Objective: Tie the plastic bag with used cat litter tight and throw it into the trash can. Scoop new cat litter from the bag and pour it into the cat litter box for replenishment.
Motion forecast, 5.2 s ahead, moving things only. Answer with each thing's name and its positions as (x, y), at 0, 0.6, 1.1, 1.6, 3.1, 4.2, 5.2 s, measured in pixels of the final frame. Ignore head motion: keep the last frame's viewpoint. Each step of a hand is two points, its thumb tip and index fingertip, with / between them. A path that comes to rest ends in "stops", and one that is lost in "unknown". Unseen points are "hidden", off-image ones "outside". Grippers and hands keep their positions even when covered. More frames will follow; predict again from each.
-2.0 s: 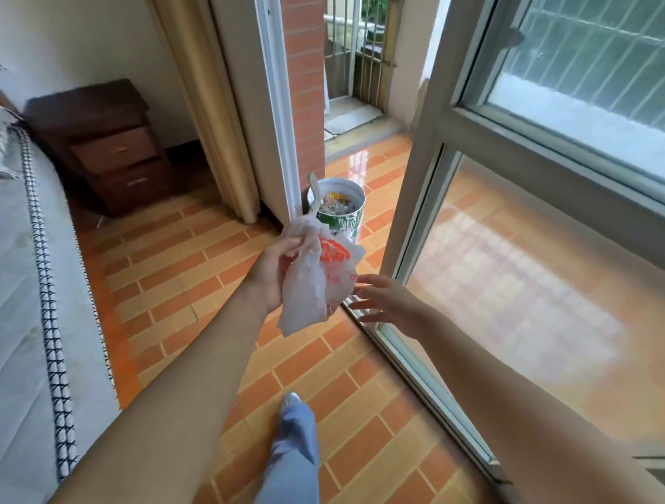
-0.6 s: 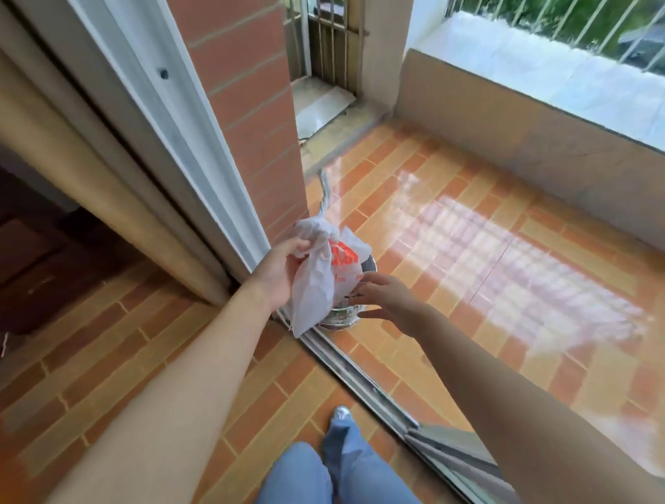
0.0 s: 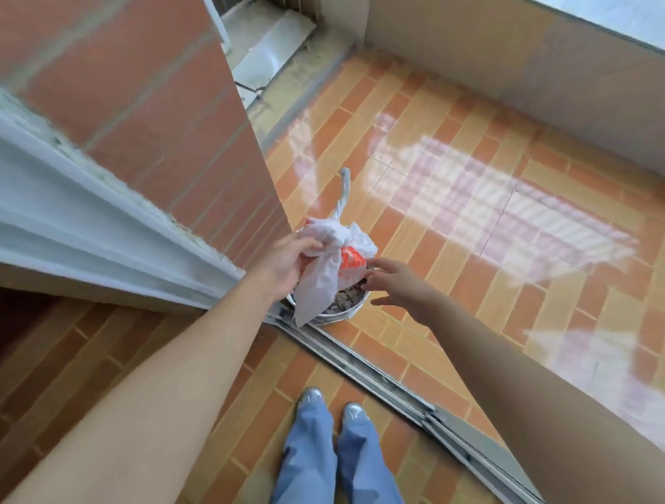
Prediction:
white plastic bag with red print: (330, 260) (329, 279) (326, 282) (317, 285) hidden hidden hidden
left hand: (322, 248)/(330, 238) (323, 282)/(326, 267) (316, 285)/(318, 269) (313, 254)/(324, 237) unknown
right hand: (370, 281)/(356, 268) (349, 290)/(343, 282) (356, 292)/(352, 281) (404, 290)/(405, 267) unknown

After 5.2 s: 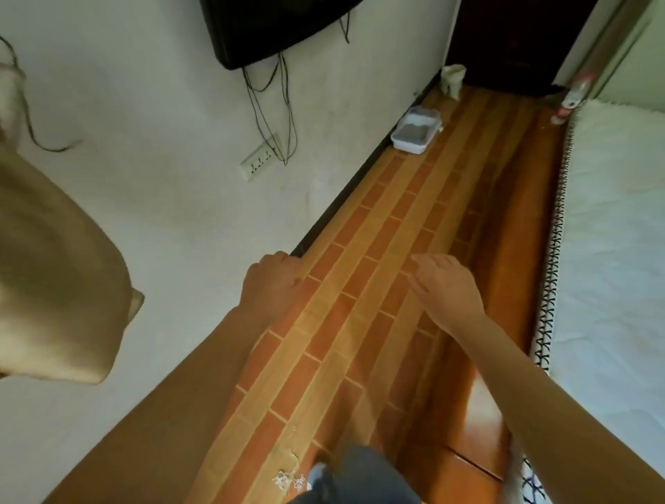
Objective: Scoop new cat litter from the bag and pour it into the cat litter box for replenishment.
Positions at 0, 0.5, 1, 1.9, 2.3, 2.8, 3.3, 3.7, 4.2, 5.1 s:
left hand: (301, 272)/(296, 268) (380, 181)/(378, 182) (427, 114)/(428, 110) (456, 53)/(453, 57) (485, 33)/(483, 32) (487, 21)/(486, 20) outside outside/(494, 1) outside (471, 18)/(468, 19)
right hand: (410, 274)/(413, 259) (466, 193)/(469, 188) (503, 125)/(506, 120) (513, 56)/(514, 57) (535, 33)/(536, 36) (539, 20)/(539, 24) (533, 1)/(534, 1) outside outside (498, 12)/(497, 14)

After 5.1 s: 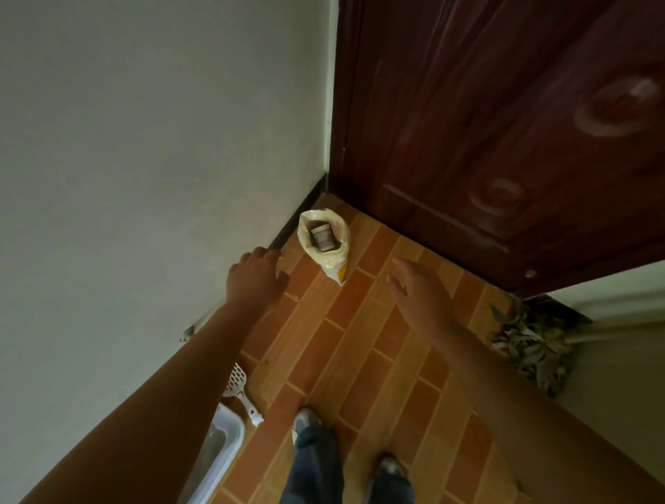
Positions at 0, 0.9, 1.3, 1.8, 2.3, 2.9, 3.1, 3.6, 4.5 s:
yellow and white cat litter bag: (326, 245) (327, 250) (327, 248) (326, 258) (305, 300) (284, 353) (283, 356) (280, 363) (278, 371)
paper cup: (324, 237) (324, 237) (324, 237) (324, 237) (324, 237) (324, 237) (324, 237) (324, 237) (287, 332)
left hand: (282, 267)/(281, 250) (308, 252)/(300, 249) (310, 242)/(303, 246) (312, 255)/(304, 253) (288, 299)/(280, 298) (270, 363)/(260, 358) (271, 368)/(258, 365) (268, 373)/(243, 358) (264, 382)/(244, 359)
right hand: (389, 273)/(393, 254) (341, 245)/(343, 248) (338, 245)/(344, 244) (340, 254)/(345, 251) (318, 291)/(318, 285) (293, 337)/(295, 326) (290, 338)/(293, 316) (266, 340)/(261, 331) (266, 363)/(267, 331)

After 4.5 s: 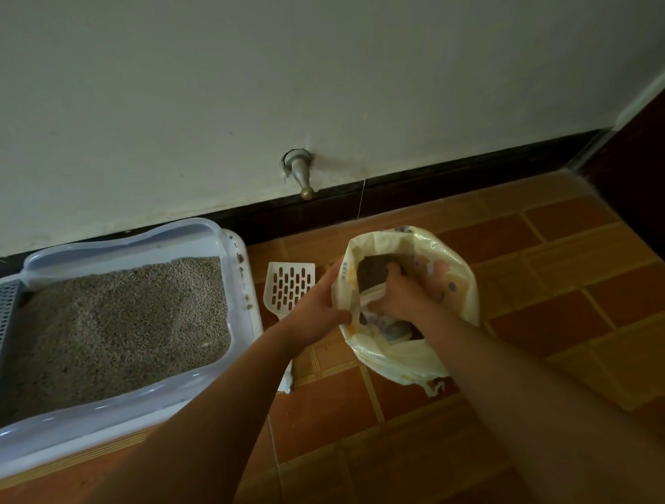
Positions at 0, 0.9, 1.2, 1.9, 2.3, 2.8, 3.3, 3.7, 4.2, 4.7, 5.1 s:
paper cup: (384, 312) (385, 309) (383, 299) (379, 284) (391, 273) (388, 237) (280, 209) (184, 255) (149, 292) (164, 292) (168, 284)
left hand: (354, 318)/(350, 254) (351, 323)/(353, 258) (350, 322)/(350, 259) (353, 306)/(353, 251) (350, 296)/(352, 255) (334, 300)/(334, 272) (234, 354)/(216, 312) (144, 404)/(146, 382) (140, 415)/(144, 379) stops
right hand: (363, 302)/(395, 260) (362, 299)/(386, 286) (363, 278)/(383, 268) (360, 288)/(396, 251) (375, 289)/(408, 242) (367, 257)/(407, 206) (247, 236)/(283, 176) (172, 292)/(177, 228) (157, 316)/(131, 267) (180, 306)/(124, 282) (184, 300)/(121, 281)

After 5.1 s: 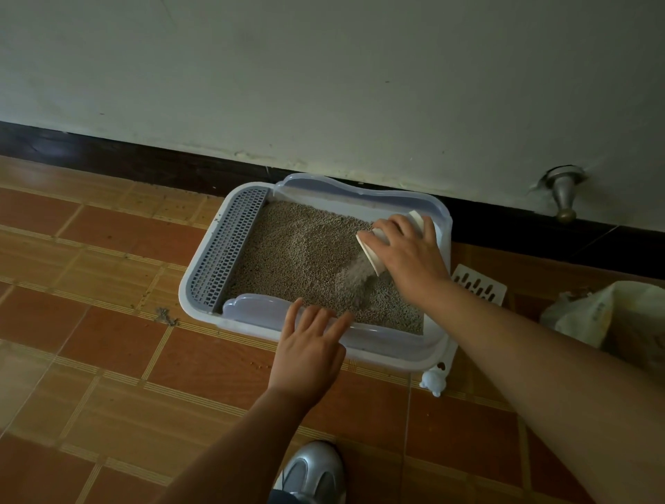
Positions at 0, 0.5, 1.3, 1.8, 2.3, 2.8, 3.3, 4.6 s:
paper cup: (387, 244) (390, 238) (492, 211) outside (603, 385) (581, 393) (570, 366) (663, 347)
left hand: (336, 342)/(347, 317) (353, 336)/(346, 318) (446, 331)/(420, 302) (474, 299)/(442, 265) (464, 303)/(437, 269) (463, 302)/(433, 270) (466, 302)/(435, 273) (471, 299)/(444, 263)
right hand: (397, 265)/(360, 225) (415, 282)/(375, 240) (474, 238)/(516, 177) (657, 314)/outside (578, 372)/(616, 357) (560, 388)/(583, 372) (555, 338)/(576, 336) (636, 349)/outside

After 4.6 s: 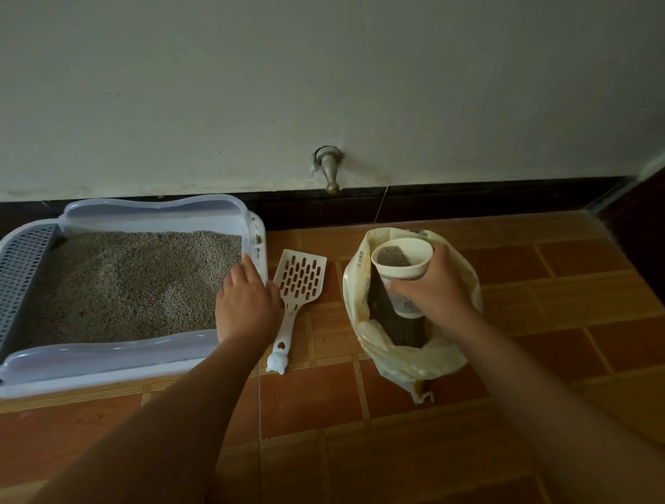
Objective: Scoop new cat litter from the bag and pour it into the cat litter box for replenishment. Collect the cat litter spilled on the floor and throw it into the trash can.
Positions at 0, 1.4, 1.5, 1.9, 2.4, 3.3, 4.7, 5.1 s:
paper cup: (403, 272) (166, 251) (166, 250) (175, 242) (182, 233) (403, 288) hidden hidden
left hand: (269, 279)/(243, 254) (149, 335)/(154, 349) (150, 334)/(155, 348) (151, 332)/(156, 345) (156, 327)/(164, 345) (255, 293)/(240, 285) (73, 355)/(79, 326) (24, 372)/(40, 327)
right hand: (385, 280)/(418, 241) (181, 264)/(140, 231) (184, 261)/(138, 232) (206, 262)/(154, 235) (192, 259)/(175, 203) (382, 284)/(423, 243) (177, 265)/(180, 238) (110, 320)/(134, 288)

